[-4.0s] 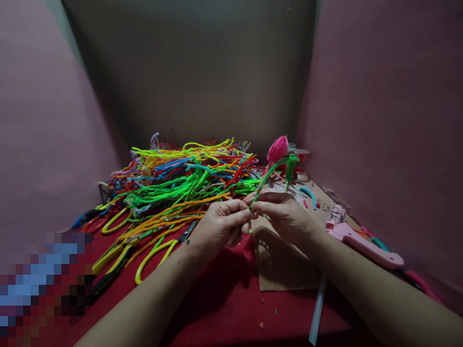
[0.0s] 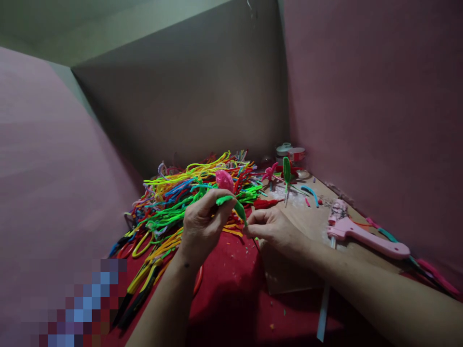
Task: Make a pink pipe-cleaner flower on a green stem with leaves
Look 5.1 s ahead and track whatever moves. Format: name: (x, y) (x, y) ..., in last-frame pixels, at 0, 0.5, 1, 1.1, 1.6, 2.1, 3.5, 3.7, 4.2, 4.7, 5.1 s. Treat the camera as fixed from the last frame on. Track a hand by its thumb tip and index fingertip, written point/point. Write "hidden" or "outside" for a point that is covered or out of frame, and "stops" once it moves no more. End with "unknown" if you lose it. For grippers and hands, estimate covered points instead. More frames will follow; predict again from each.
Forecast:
pink pipe-cleaner flower with green leaf: (236, 204) (240, 206) (239, 205) (239, 205) (238, 206) (238, 204) (262, 186) stops
left hand: (233, 205)/(234, 204) (238, 212)/(241, 211) (236, 210)/(247, 208) (235, 209)/(247, 205) (229, 217)/(248, 204) (232, 212)/(234, 194) (254, 214)/(254, 220) (252, 212)/(249, 217) (251, 214)/(253, 221) (251, 217)/(254, 221) (250, 212)/(251, 220)
right hand: (247, 232)/(249, 236) (248, 232)/(249, 235) (249, 233)/(250, 237) (248, 232)/(250, 236) (248, 233)/(249, 236) (250, 232)/(250, 236) (246, 218)/(250, 220) (250, 216)/(253, 224) (252, 214)/(254, 217) (250, 211)/(249, 213) (250, 214)/(249, 218)

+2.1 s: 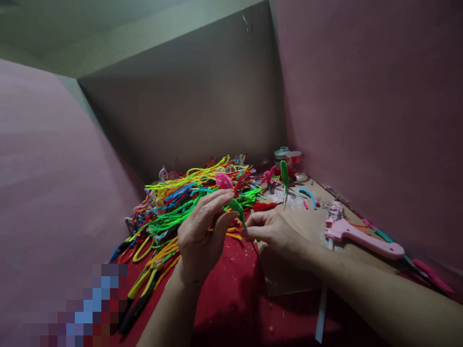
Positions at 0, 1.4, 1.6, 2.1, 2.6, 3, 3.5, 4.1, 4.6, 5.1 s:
pink pipe-cleaner flower with green leaf: (237, 207) (259, 189) (256, 188) (258, 185) (258, 187) (258, 187) (243, 203) (243, 205) (236, 211) (230, 206)
left hand: (230, 215)/(232, 197) (253, 216)/(252, 222) (250, 214)/(248, 220) (249, 217)/(251, 224) (250, 220)/(253, 223) (249, 215)/(249, 223) (250, 223)/(244, 230) (250, 225)/(246, 226) (245, 223)/(247, 235) (247, 222)/(245, 225)
right hand: (248, 235)/(249, 239) (245, 221)/(249, 222) (248, 219)/(251, 227) (251, 216)/(252, 219) (249, 214)/(247, 216) (249, 216)/(248, 221) (242, 236)/(242, 239) (241, 237)/(243, 245) (244, 242)/(236, 250) (240, 240)/(233, 248)

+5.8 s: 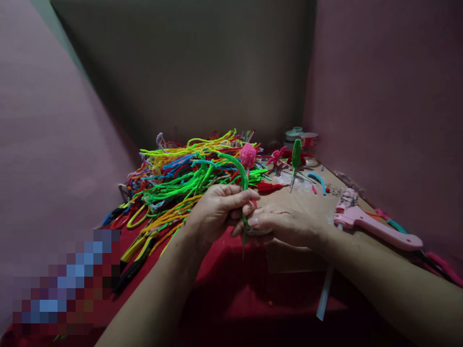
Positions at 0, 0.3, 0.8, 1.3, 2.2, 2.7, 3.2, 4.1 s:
left hand: (256, 195)/(259, 200) (253, 196)/(261, 199) (252, 195)/(246, 206) (249, 202)/(242, 205) (253, 195)/(246, 202) (256, 196)/(248, 200) (253, 197)/(254, 182) (250, 197)/(254, 191)
right hand: (248, 226)/(243, 246) (245, 230)/(230, 240) (246, 221)/(239, 236) (257, 216)/(251, 226) (250, 210)/(254, 220) (248, 209)/(252, 218) (248, 214)/(243, 224) (248, 220)/(251, 230)

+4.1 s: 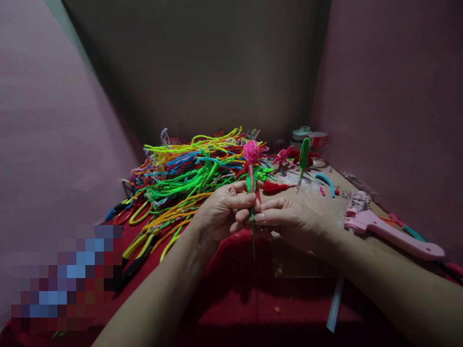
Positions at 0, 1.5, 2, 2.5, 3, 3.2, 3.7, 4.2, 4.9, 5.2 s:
small roll of floral tape: hidden (270, 206) (270, 218) (274, 222) hidden hidden hidden hidden hidden hidden
left hand: (259, 197)/(262, 190) (264, 206)/(257, 201) (258, 202)/(257, 199) (258, 200)/(260, 199) (266, 199)/(262, 196) (262, 197)/(259, 199) (264, 195)/(255, 198) (260, 198)/(260, 200) (261, 199)/(248, 207) (261, 196)/(258, 203)
right hand: (255, 220)/(259, 232) (262, 210)/(256, 212) (257, 211)/(264, 217) (257, 213)/(258, 210) (257, 205)/(261, 209) (255, 208)/(254, 211) (255, 207)/(256, 212) (257, 216)/(270, 224) (255, 211)/(258, 217) (259, 212)/(262, 216)

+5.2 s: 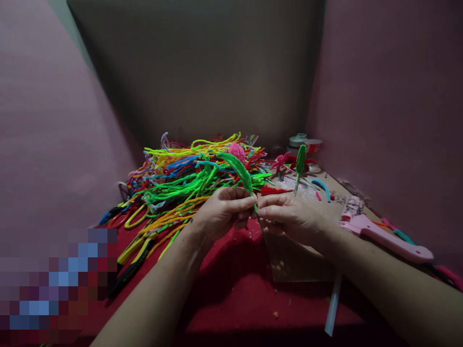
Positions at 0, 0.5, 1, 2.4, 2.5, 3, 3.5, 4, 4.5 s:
pink pipe-cleaner flower with green leaf: (247, 181) (246, 180) (247, 182) (251, 177) (249, 177) (255, 188) (253, 191) (272, 186) (273, 201)
left hand: (260, 200)/(257, 207) (261, 203)/(261, 205) (265, 207)/(263, 209) (266, 203)/(261, 204) (264, 201)/(257, 205) (264, 202)/(267, 203) (261, 203)/(259, 188) (276, 202)/(276, 187) (272, 207)/(272, 202)
right hand: (258, 215)/(261, 220) (256, 214)/(255, 218) (254, 218)/(252, 223) (257, 210)/(258, 218) (257, 211)/(258, 219) (264, 218)/(261, 225) (263, 216)/(257, 218) (270, 216)/(267, 225) (272, 219)/(277, 233)

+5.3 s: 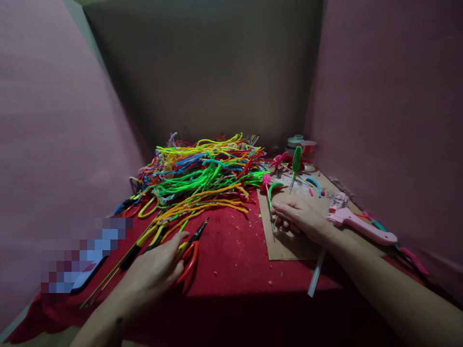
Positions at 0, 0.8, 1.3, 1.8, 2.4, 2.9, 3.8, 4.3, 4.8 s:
pink pipe-cleaner flower with green leaf: (270, 200) (270, 196) (270, 195) (271, 194) (271, 193) (270, 195) (271, 194) (276, 192) (280, 189)
red and yellow handled scissors: (188, 250) (254, 252) (261, 242) (265, 241) (260, 234) (211, 233) (206, 232) stops
small roll of floral tape: (281, 216) (285, 216) (285, 215) (287, 215) (289, 216) (291, 215) (294, 214) stops
left hand: (188, 256)/(193, 241) (265, 266)/(274, 261) (272, 252)/(279, 239) (279, 247)/(280, 237) (279, 234)/(277, 234) (210, 236)/(209, 233) (266, 212)/(265, 221) (271, 206)/(266, 197) (282, 206)/(283, 201)
right hand: (272, 204)/(275, 218) (273, 201)/(275, 216) (274, 202)/(278, 217) (274, 202)/(279, 218) (276, 208)/(277, 216) (279, 206)/(277, 214) (282, 202)/(278, 208) (287, 200)/(279, 206) (282, 198)/(281, 212)

